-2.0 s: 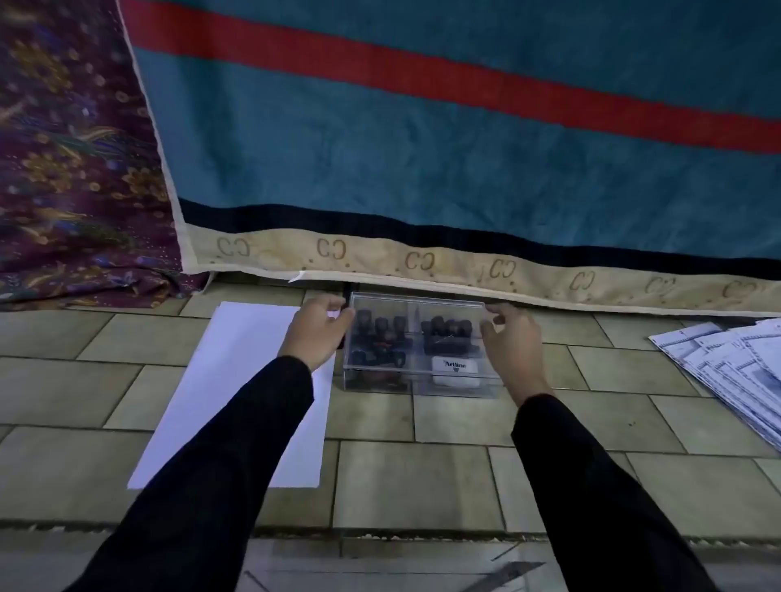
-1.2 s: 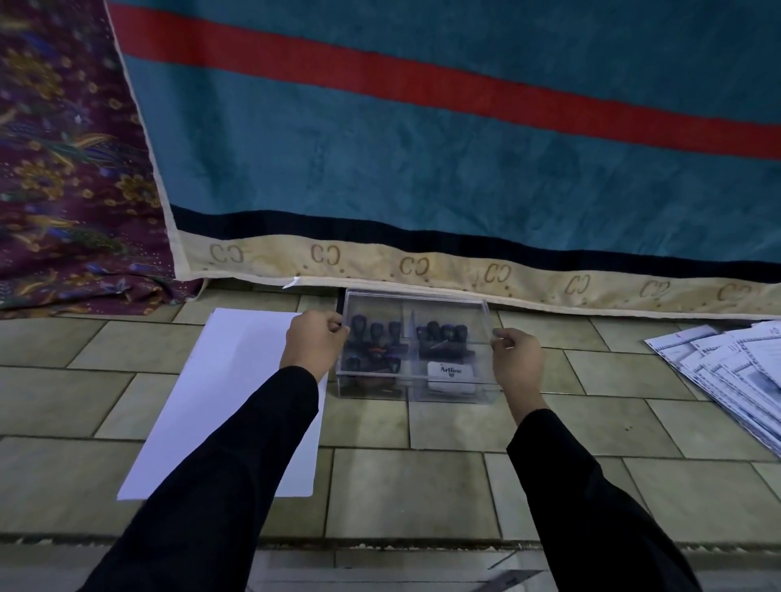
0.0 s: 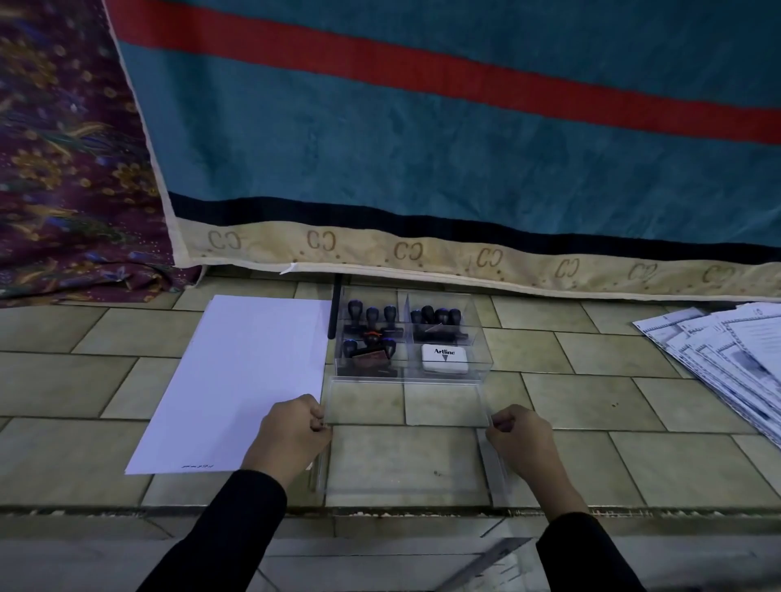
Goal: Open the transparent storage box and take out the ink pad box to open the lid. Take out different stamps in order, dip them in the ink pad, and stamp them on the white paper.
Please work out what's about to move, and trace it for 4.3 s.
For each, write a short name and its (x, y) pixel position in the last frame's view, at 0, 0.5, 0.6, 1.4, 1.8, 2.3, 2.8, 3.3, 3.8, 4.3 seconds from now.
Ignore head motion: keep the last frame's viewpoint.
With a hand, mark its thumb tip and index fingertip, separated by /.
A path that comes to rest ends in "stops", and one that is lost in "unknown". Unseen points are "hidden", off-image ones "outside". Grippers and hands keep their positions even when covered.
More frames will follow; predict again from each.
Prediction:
Artline ink pad box: (444, 358) (444, 358) (444, 358) (442, 360) (400, 355) (363, 409) (360, 415) stops
left hand: (321, 430)/(324, 424) (301, 379)/(309, 365) (302, 384)/(314, 366) (301, 387)/(316, 372) (297, 362)/(298, 337) (353, 442)/(344, 381) (354, 435)/(343, 393) (355, 436)/(335, 365) (358, 449)/(328, 356) (349, 421)/(325, 357)
right hand: (489, 431)/(491, 426) (461, 342)/(459, 336) (448, 336)/(446, 334) (439, 359)/(438, 343) (399, 350)/(394, 335) (361, 395)/(360, 386) (360, 430)/(355, 388) (381, 370)/(378, 365) (390, 385)/(376, 382) (385, 328)/(384, 332)

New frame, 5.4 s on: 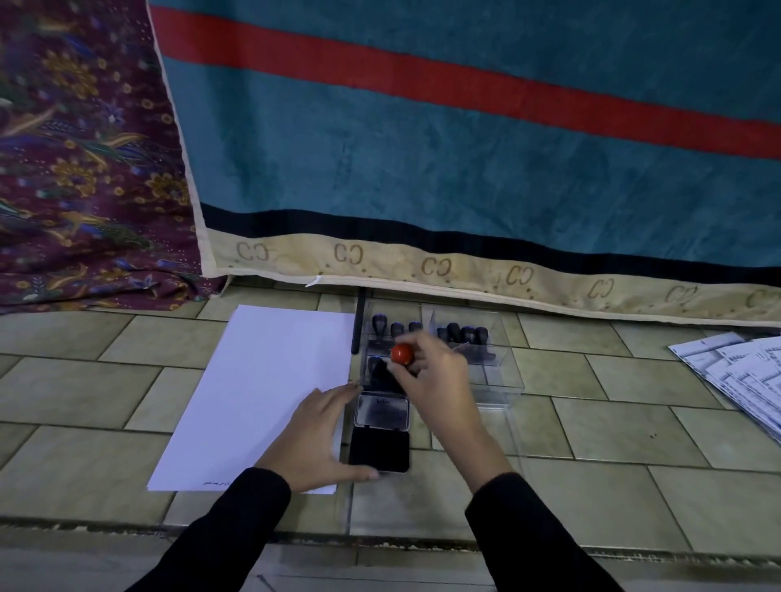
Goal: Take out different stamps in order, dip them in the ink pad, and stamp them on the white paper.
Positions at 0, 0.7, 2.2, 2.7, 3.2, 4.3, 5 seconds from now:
red-topped stamp: (398, 365) (387, 437) (384, 443) (373, 440) (305, 451) (307, 461) (316, 445)
left hand: (378, 472)/(361, 382) (374, 484)/(358, 394) (376, 487)/(364, 408) (281, 397)/(290, 380) (261, 403)/(250, 373) stops
right hand: (390, 363)/(396, 340) (382, 431)/(377, 412) (378, 440)/(371, 415) (367, 433)/(366, 407) (298, 443)/(300, 416) (296, 453)/(295, 431) (317, 434)/(317, 412)

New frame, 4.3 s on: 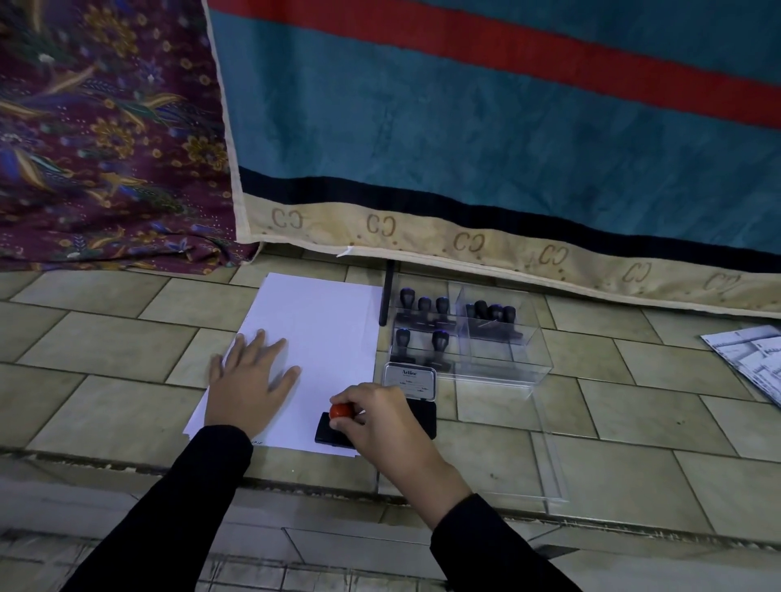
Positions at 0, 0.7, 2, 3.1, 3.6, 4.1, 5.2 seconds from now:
red-topped stamp: (340, 422) (350, 407) (482, 342) hidden (481, 355) stops
blue-topped stamp: (403, 342) (403, 342) (403, 342) (424, 324) (413, 401) (407, 412) (343, 399)
left hand: (293, 366)/(281, 338) (293, 364)/(279, 337) (315, 366)/(321, 347) (341, 367)/(338, 347) (397, 438)/(387, 372) (398, 434)/(386, 374) (300, 367)/(296, 343)
right hand: (329, 414)/(328, 394) (350, 398)/(350, 377) (485, 340)/(486, 347) (422, 328)/(419, 307) (410, 403)/(406, 384) (406, 410)/(408, 407) (340, 392)/(339, 380)

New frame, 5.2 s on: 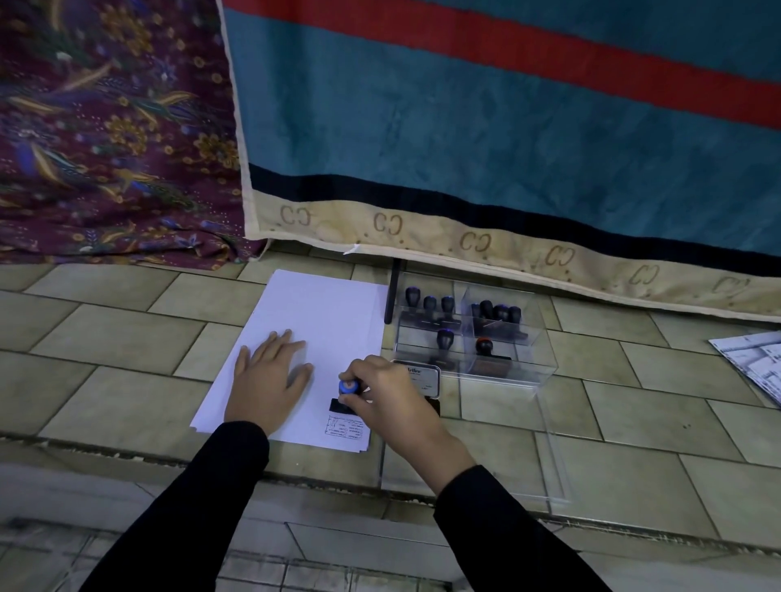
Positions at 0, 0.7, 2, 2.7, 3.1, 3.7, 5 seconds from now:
blue-topped stamp: (348, 394) (344, 402) (518, 354) stops
purple-topped stamp: (444, 344) (444, 344) (444, 344) (447, 340) (446, 325) (421, 391) (416, 404)
left hand: (306, 363)/(302, 339) (306, 363)/(302, 340) (305, 364)/(303, 342) (304, 363)/(301, 340) (310, 369)/(302, 339) (400, 430)/(387, 366) (396, 413)/(383, 364)
right hand: (345, 387)/(344, 375) (348, 396)/(345, 395) (518, 346)/(516, 338) (450, 330)/(448, 330) (441, 322)/(443, 305) (411, 393)/(414, 371) (408, 404)/(410, 391)

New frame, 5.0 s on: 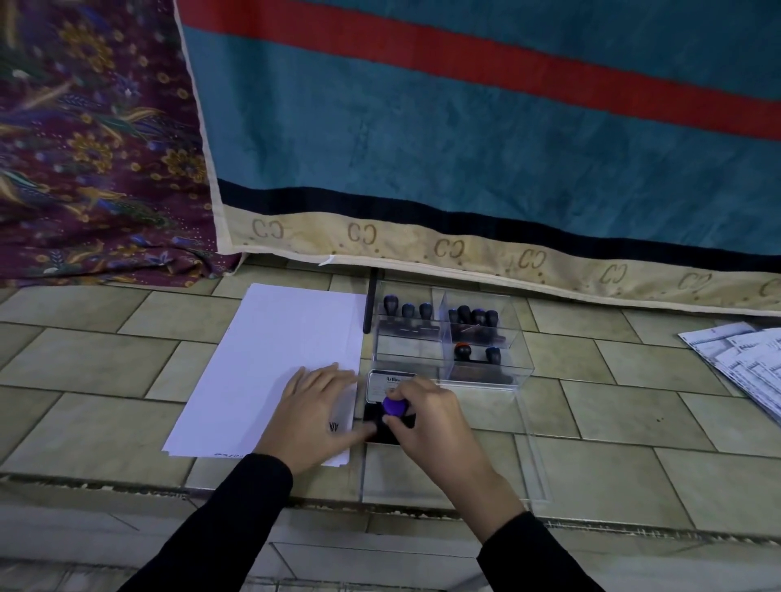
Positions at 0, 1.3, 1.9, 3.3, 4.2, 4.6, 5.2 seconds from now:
purple-topped stamp: (393, 414) (333, 402) (348, 384) (481, 350) stops
purple-topped stamp: (390, 309) (390, 309) (390, 309) (390, 309) (387, 302) (394, 293) (399, 390)
left hand: (375, 424)/(361, 374) (293, 373)/(294, 351) (295, 373)/(295, 353) (296, 373)/(294, 357) (298, 375)/(292, 366) (295, 372)/(293, 355) (393, 450)/(375, 366)
right hand: (387, 414)/(387, 401) (333, 395)/(333, 387) (346, 382)/(349, 362) (495, 323)/(491, 321) (393, 300)/(391, 291) (391, 287)/(395, 272) (394, 388)/(391, 373)

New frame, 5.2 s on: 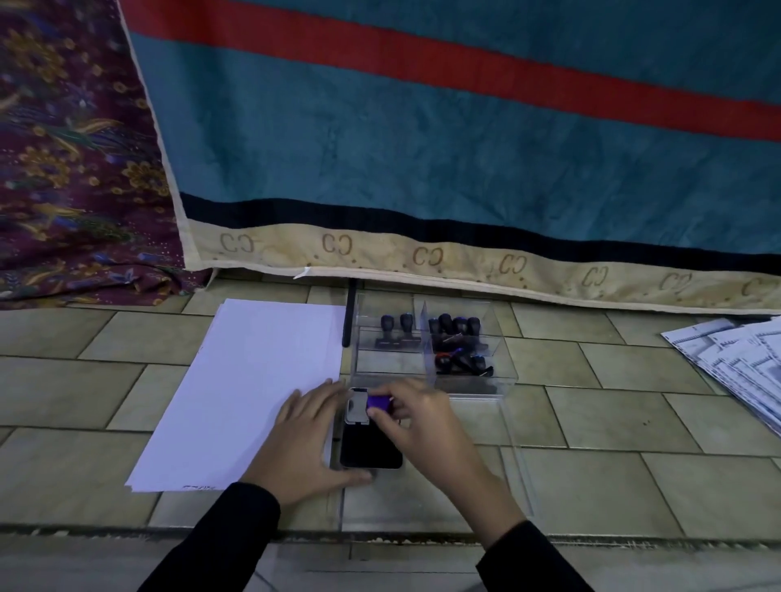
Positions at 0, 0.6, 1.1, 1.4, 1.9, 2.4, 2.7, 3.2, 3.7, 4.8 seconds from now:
purple-topped stamp: (376, 411) (376, 434) (379, 432) (377, 432) (317, 402) (312, 412) (310, 415) (336, 370) (387, 347) (372, 365)
left hand: (373, 473)/(354, 383) (373, 469)/(354, 386) (373, 471)/(355, 387) (295, 380)/(298, 353) (271, 393)/(268, 372) stops
right hand: (371, 408)/(368, 391) (368, 432)/(369, 410) (371, 430)/(373, 414) (371, 429)/(373, 409) (311, 399)/(313, 376) (307, 409)/(308, 389) (311, 409)/(311, 400) (332, 367)/(337, 345) (385, 337)/(388, 330) (393, 314)/(393, 316)

